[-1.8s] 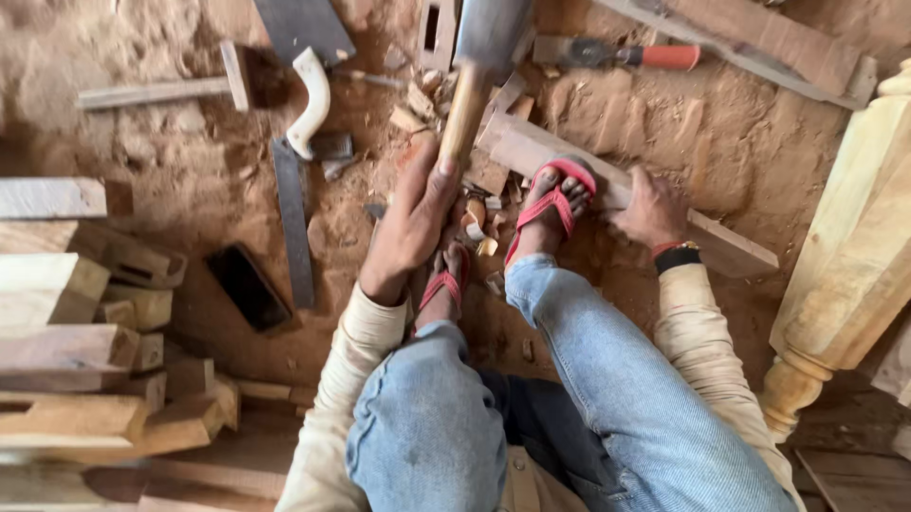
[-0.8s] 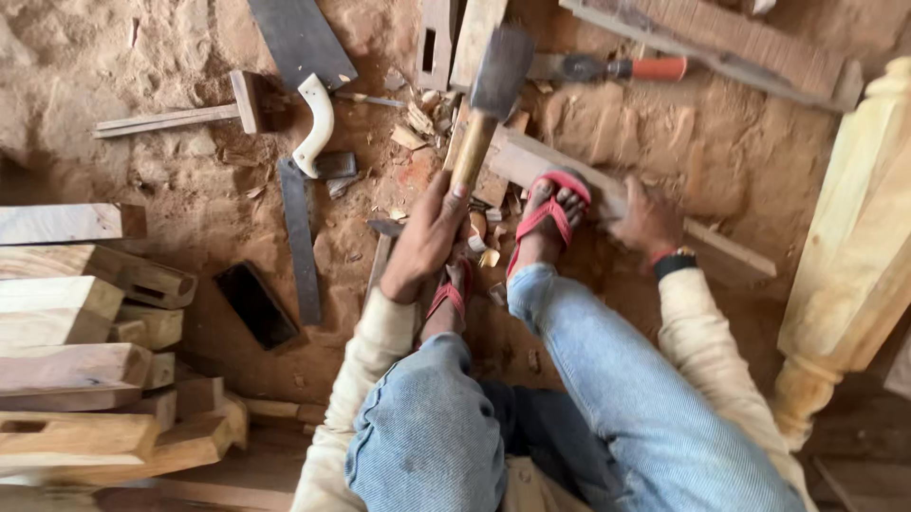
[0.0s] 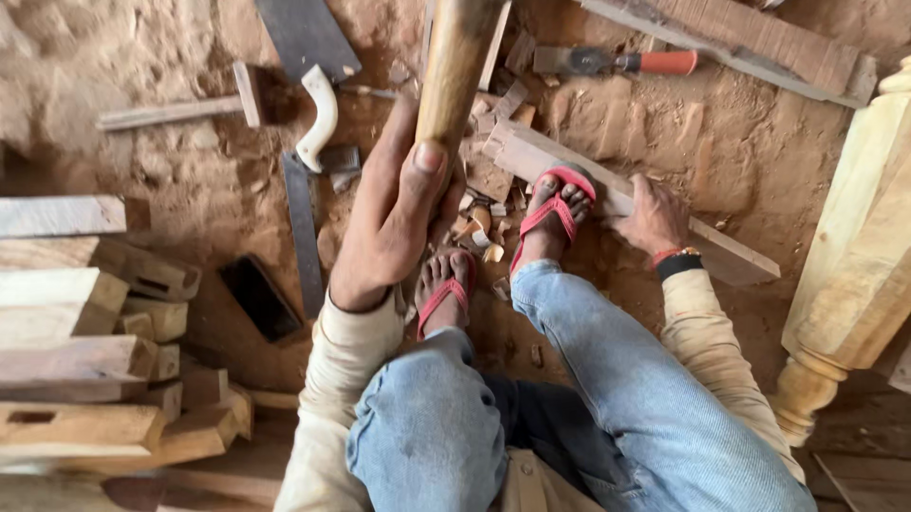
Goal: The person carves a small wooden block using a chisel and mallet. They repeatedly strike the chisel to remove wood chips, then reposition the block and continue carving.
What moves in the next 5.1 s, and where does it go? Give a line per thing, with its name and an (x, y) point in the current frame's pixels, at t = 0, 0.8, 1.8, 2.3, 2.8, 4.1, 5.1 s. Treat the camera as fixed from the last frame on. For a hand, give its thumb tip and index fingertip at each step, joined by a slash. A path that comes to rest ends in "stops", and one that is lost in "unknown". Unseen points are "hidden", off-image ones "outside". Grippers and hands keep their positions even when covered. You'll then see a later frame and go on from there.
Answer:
metal adze with wooden handle: (453, 78) (488, 120) (451, 82) (471, 171) (464, 186) (460, 202) (482, 131)
left hand: (421, 164)/(448, 149) (456, 158)/(479, 178) (428, 150)/(450, 155) (456, 214)/(462, 203) (450, 221)/(456, 217) (452, 228)/(460, 233) (471, 193)/(470, 196)
right hand: (609, 213)/(632, 184) (605, 210)/(630, 178) (605, 209)/(633, 183) (610, 213)/(632, 169) (541, 151)/(565, 120) (540, 173)/(556, 140) (533, 178)/(549, 135)

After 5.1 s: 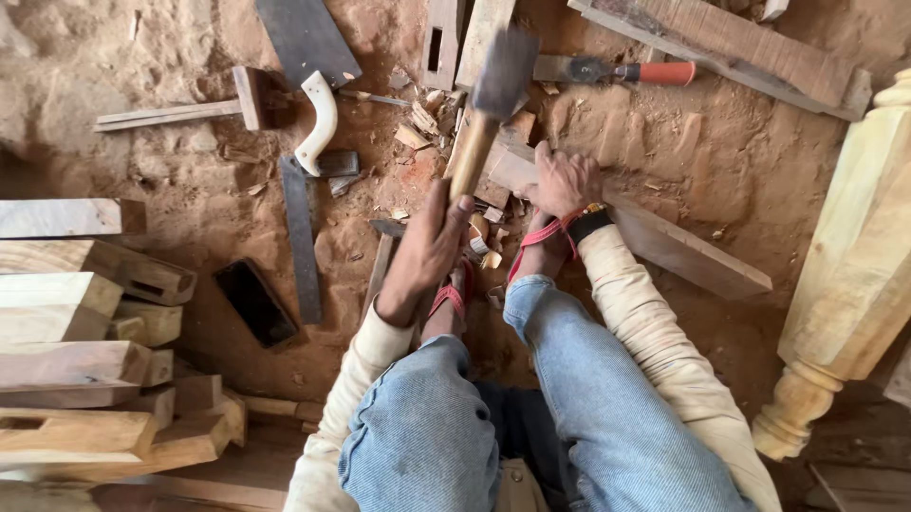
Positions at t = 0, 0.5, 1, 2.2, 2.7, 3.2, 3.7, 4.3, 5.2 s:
metal adze with wooden handle: (478, 139) (476, 136) (475, 139) (459, 116) (463, 117) (478, 114) (454, 119) (462, 107) (470, 179)
left hand: (467, 201)/(466, 204) (467, 196)/(465, 198) (463, 200)/(463, 192) (441, 197)/(447, 189) (441, 204)/(448, 193) (451, 199)/(452, 192) (434, 202)/(442, 194) (439, 192)/(444, 189) (464, 213)/(464, 183)

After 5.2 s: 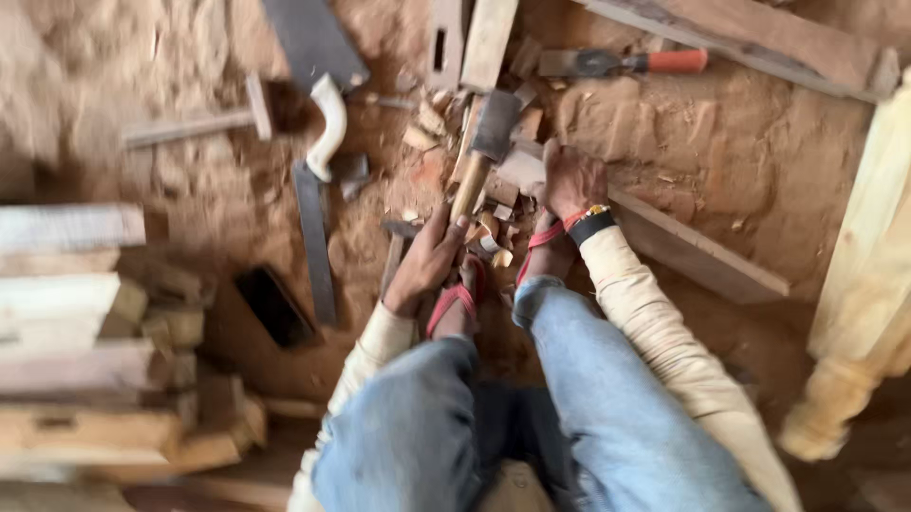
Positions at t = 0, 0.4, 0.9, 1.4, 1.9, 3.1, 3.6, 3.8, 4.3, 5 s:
metal adze with wooden handle: (474, 174) (478, 128) (470, 106) (466, 104) (482, 130) (466, 137) (473, 178) (457, 123) (461, 188) (458, 197)
left hand: (469, 208)/(469, 178) (454, 196)/(460, 198) (448, 185)/(450, 181) (441, 176)/(451, 171) (469, 184)/(469, 186) (454, 203)/(459, 202) (472, 202)/(468, 191) (449, 191)/(456, 180) (459, 228)/(457, 215) (454, 233)/(458, 241)
right hand: (537, 181)/(552, 139) (537, 186)/(558, 153) (536, 188)/(559, 146) (541, 186)/(562, 150) (538, 188)/(560, 145) (535, 187)/(553, 152) (537, 182)/(552, 150) (540, 190)/(556, 152) (535, 186)/(554, 143) (503, 158)/(509, 154)

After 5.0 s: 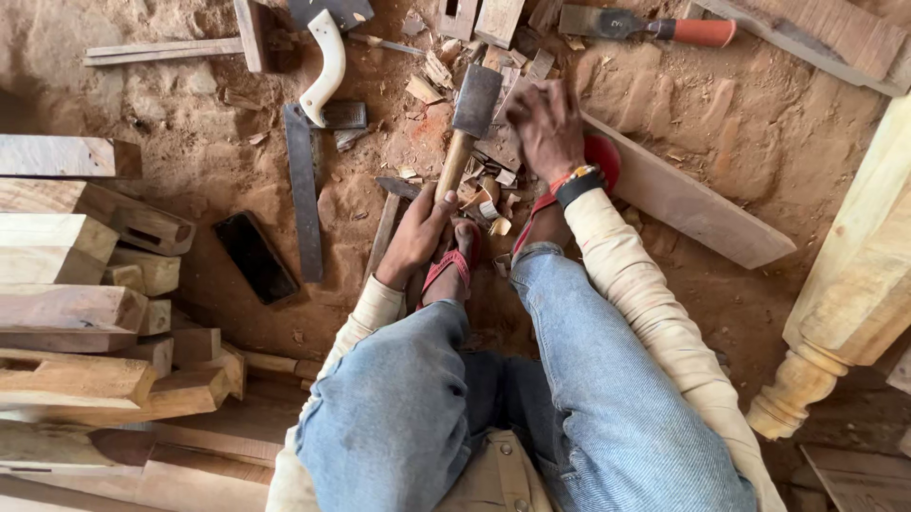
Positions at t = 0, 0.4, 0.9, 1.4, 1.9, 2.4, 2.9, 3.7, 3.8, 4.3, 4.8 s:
metal adze with wooden handle: (457, 156) (461, 160) (463, 174) (469, 180) (465, 176) (440, 187) (455, 159) (303, 135) (324, 133) (331, 149) (338, 150)
brown wooden plank with angled end: (648, 182) (649, 175) (649, 173) (660, 178) (653, 167) (634, 182) (635, 184) (807, 132) (728, 139) (632, 145) (624, 169)
left hand: (451, 195)/(453, 204) (456, 198)/(459, 201) (476, 211)/(470, 194) (478, 218)/(473, 197) (477, 213)/(472, 192) (459, 224)/(455, 214) (468, 188)/(467, 180) (421, 154)/(402, 137) (425, 160)/(406, 140) (443, 171)/(422, 149) (449, 174)/(428, 150)
right hand: (507, 119)/(513, 115) (552, 85)/(595, 22) (536, 127)/(573, 73) (635, 164)/(691, 177) (596, 109)/(617, 70) (617, 166)/(619, 157) (610, 194)/(610, 143) (854, 166)/(866, 112) (784, 147)/(775, 107) (661, 155)/(691, 136) (629, 180)/(625, 142)

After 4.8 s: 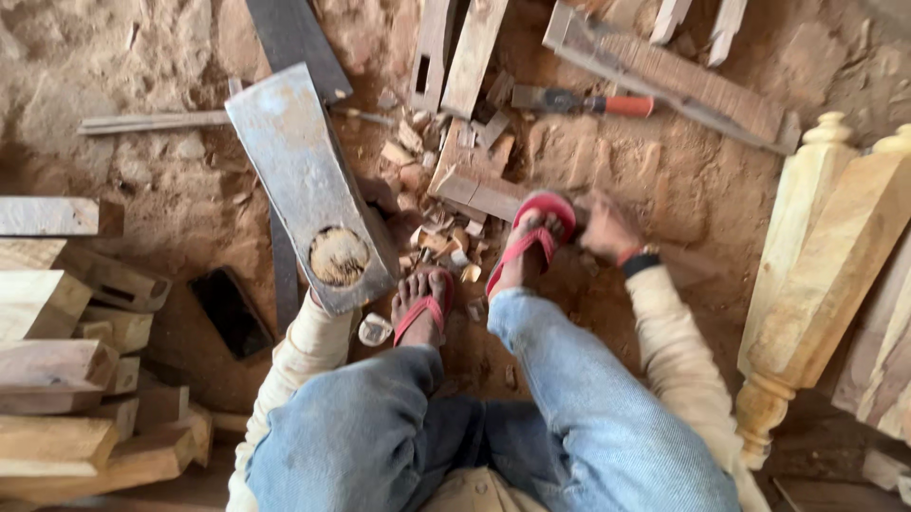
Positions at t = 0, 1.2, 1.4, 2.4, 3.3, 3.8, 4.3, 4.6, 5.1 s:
metal adze with wooden handle: (316, 206) (336, 241) (356, 251) (342, 218) (361, 224) (307, 179) (367, 160) (266, 122) (368, 121)
brown wooden plank with angled end: (575, 222) (593, 243) stops
chisel with orange-red handle: (584, 102) (582, 103) (582, 119) (526, 123) (500, 130) (503, 151) (486, 156) (478, 158) (477, 157)
left hand: (417, 226)/(398, 205) (417, 262)/(400, 239) (422, 273)/(406, 249) (440, 220)/(417, 205) (452, 232)/(431, 212) (388, 251)/(387, 179) (387, 162)/(388, 118) (370, 223)/(301, 157) (400, 190)/(386, 163)
right hand: (584, 234)/(577, 201) (610, 131)/(613, 86) (610, 135)/(618, 114) (513, 110)/(535, 89) (474, 109)/(485, 120) (454, 141)/(469, 147) (440, 167)/(446, 136) (434, 160)/(445, 149) (435, 164)/(440, 149)

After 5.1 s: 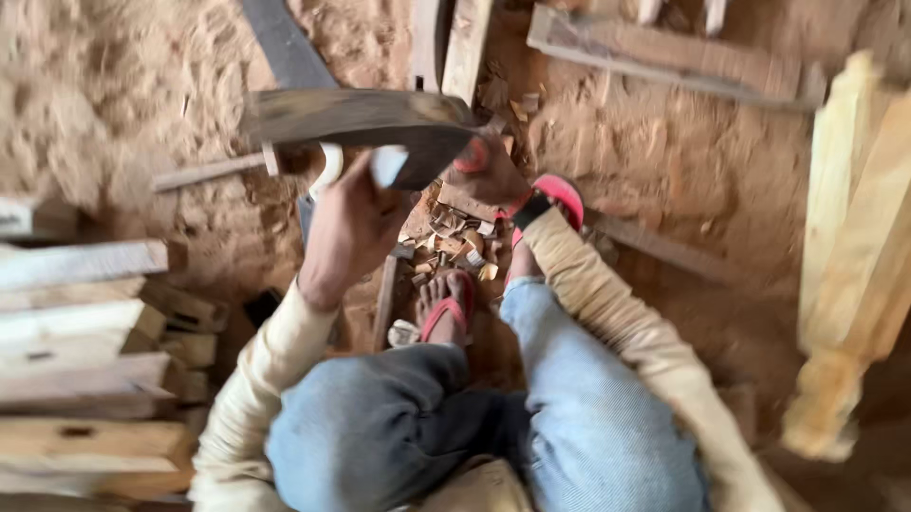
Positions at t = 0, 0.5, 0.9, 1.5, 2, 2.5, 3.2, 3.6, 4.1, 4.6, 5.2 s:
metal adze with wooden handle: (363, 139) (373, 186) (244, 149) (277, 201) (385, 183) (291, 202) (305, 224) (313, 233) (334, 232) (135, 31) (137, 223)
chisel with orange-red handle: (468, 156) (469, 161) (470, 165) (472, 171) (490, 159) (517, 143) (511, 139) (498, 139) (497, 144) (481, 154) (477, 162)
left hand: (400, 196)/(384, 173) (386, 195)/(375, 159) (154, 176)/(136, 182) (387, 223)/(374, 189) (410, 212)/(399, 212) (380, 171)/(358, 168) (397, 184)/(375, 180) (405, 186)/(380, 187) (432, 195)/(418, 203) (253, 207)/(231, 197) (270, 237)/(228, 204)
right hand: (439, 171)/(442, 157) (440, 173)/(445, 162) (448, 180)/(460, 169) (455, 186)/(454, 165) (446, 215)/(448, 198) (505, 120)/(516, 129) (486, 110)/(508, 121) (464, 116)/(483, 127) (473, 131)/(484, 137) (450, 153)/(470, 157) (455, 180)/(470, 164)

